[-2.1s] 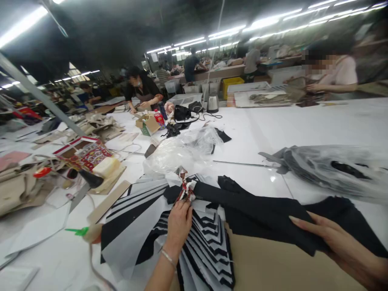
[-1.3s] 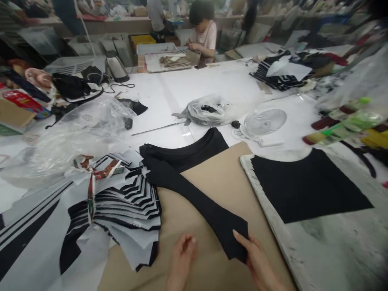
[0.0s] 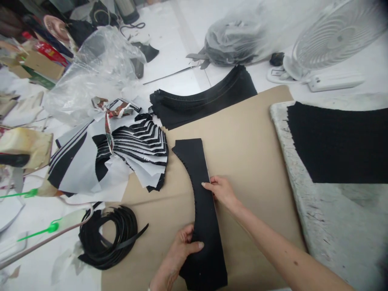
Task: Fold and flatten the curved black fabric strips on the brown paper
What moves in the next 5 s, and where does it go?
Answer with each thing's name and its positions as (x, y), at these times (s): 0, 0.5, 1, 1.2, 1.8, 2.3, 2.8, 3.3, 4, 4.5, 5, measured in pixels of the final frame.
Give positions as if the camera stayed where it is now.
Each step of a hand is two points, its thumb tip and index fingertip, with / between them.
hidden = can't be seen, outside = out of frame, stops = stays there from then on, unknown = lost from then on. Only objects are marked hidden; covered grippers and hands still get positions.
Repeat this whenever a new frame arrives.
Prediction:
stack of curved black fabric strips: (205, 212) (212, 229) (222, 222) (225, 224) (218, 228) (214, 228) stops
thin white paper strip: hidden hidden hidden hidden (248, 201) (247, 198) (269, 189) stops
left hand: (207, 246)/(208, 227) (173, 252)/(182, 243) (179, 226)/(183, 221) (238, 213)/(230, 214) (231, 198)/(230, 197) (237, 205)/(232, 199) (231, 202)/(229, 196) (230, 203)/(230, 196) (231, 203)/(229, 196) (226, 200)/(231, 199) (224, 200)/(230, 197)
right hand: (201, 185)/(208, 186) (235, 220)/(236, 220) (267, 196)/(266, 199) (267, 200)/(266, 201) (247, 230)/(247, 216) (248, 206)/(249, 212) (288, 204)/(285, 195) (241, 210)/(243, 204) (243, 205)/(242, 203) (242, 207)/(242, 203) (249, 204)/(243, 204)

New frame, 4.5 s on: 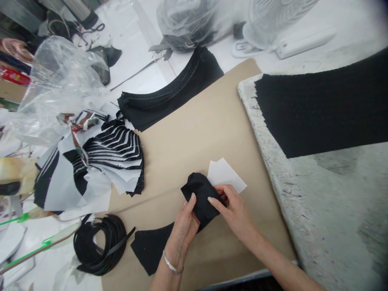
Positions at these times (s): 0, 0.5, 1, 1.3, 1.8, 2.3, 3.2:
stack of curved black fabric strips: (182, 225) (181, 224) (181, 224) (181, 223) (182, 224) (190, 221) (201, 193)
left hand: (196, 194)/(203, 190) (194, 193)/(203, 189) (194, 193)/(203, 190) (193, 194)/(201, 190) (194, 195)/(204, 190) (194, 218)/(190, 204) (190, 200)/(193, 189)
right hand: (211, 198)/(213, 193) (218, 193)/(214, 194) (211, 212)/(207, 191) (209, 216)/(206, 191) (212, 212)/(212, 188) (230, 183)/(232, 178) (249, 172)/(255, 175)

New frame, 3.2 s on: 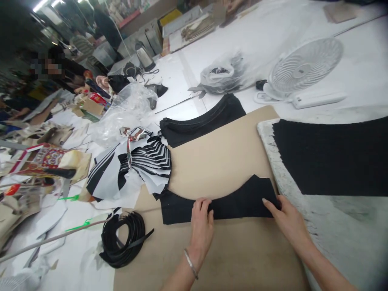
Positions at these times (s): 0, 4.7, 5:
stack of curved black fabric strips: (219, 209) (200, 223) (197, 225)
thin white paper strip: hidden (99, 274) (93, 246)
left hand: (210, 213)/(214, 203) (71, 255)/(72, 251) (107, 255)/(111, 242)
right hand: (265, 199)/(271, 204) (217, 192)/(221, 186) (238, 200)/(239, 195)

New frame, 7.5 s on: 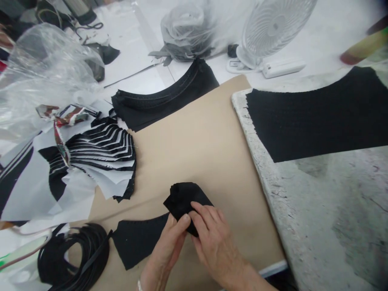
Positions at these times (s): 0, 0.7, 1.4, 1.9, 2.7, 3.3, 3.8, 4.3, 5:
stack of curved black fabric strips: (173, 226) (170, 225) (170, 223) (170, 224) (172, 222) (172, 222) (173, 224) (178, 220) (180, 218)
left hand: (185, 212)/(188, 198) (180, 200)/(189, 196) (181, 200)/(188, 194) (181, 199)/(186, 192) (188, 204)/(189, 195) (188, 203)/(190, 196) stops
right hand: (197, 228)/(187, 216) (193, 206)/(200, 191) (205, 198)/(199, 191) (200, 199)/(199, 191) (202, 201)/(198, 189) (195, 202)/(197, 189) (202, 191)/(202, 198) (234, 176)/(214, 176) (225, 180)/(224, 186)

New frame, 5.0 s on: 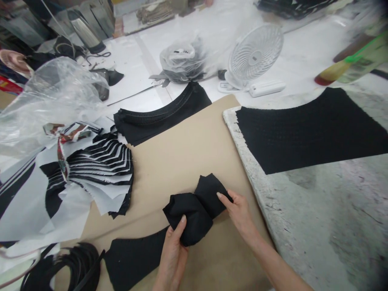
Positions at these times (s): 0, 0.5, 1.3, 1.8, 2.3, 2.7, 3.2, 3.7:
right hand: (218, 193)/(219, 199) (221, 190)/(228, 202) (220, 188)/(223, 196) (221, 188)/(224, 194) (221, 185)/(220, 190) (217, 182)/(215, 187) (217, 183)/(218, 190) (216, 182)/(217, 184)

